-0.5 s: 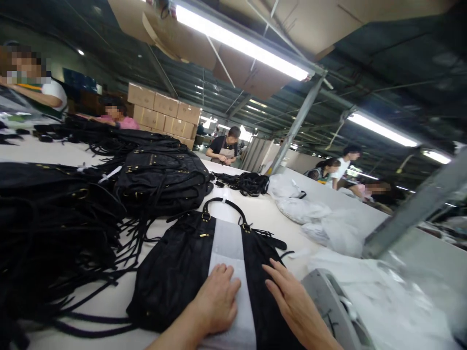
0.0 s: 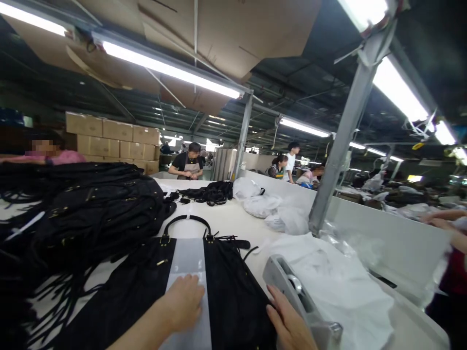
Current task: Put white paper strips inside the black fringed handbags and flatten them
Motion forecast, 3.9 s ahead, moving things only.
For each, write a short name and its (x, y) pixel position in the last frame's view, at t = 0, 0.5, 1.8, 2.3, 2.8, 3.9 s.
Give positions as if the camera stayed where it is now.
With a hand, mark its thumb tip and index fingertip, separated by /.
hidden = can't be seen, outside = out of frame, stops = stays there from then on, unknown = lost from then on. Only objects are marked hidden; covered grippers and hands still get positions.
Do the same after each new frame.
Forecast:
black fringed handbag with white paper band: (179, 292) (182, 279) (182, 277) (183, 282) (186, 279) (183, 282)
left hand: (200, 304)/(203, 298) (239, 278)/(246, 283) (240, 268)/(247, 273) (247, 276)/(250, 275) (252, 286)/(259, 283) (245, 345)/(264, 297)

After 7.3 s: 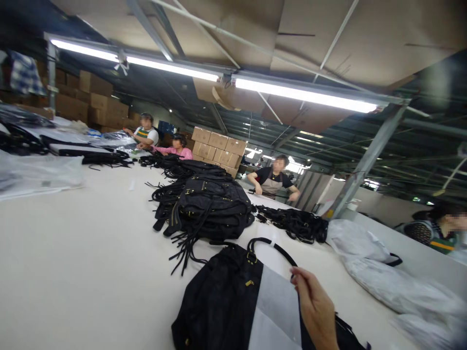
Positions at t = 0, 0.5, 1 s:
black fringed handbag with white paper band: (263, 306) (255, 289) (266, 295)
right hand: (296, 279)/(292, 273) (213, 318)/(189, 293) (202, 324)/(206, 312)

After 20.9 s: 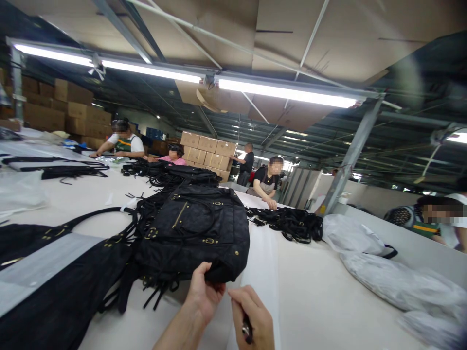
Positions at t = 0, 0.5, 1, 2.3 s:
black fringed handbag with gold buckles: hidden (193, 234) (195, 244) (188, 240)
small black lighter: (247, 329) (253, 314) (244, 316) (199, 296)
right hand: (231, 295)/(226, 282) (240, 290)/(241, 305) (244, 306)/(230, 289) (203, 280)/(199, 288)

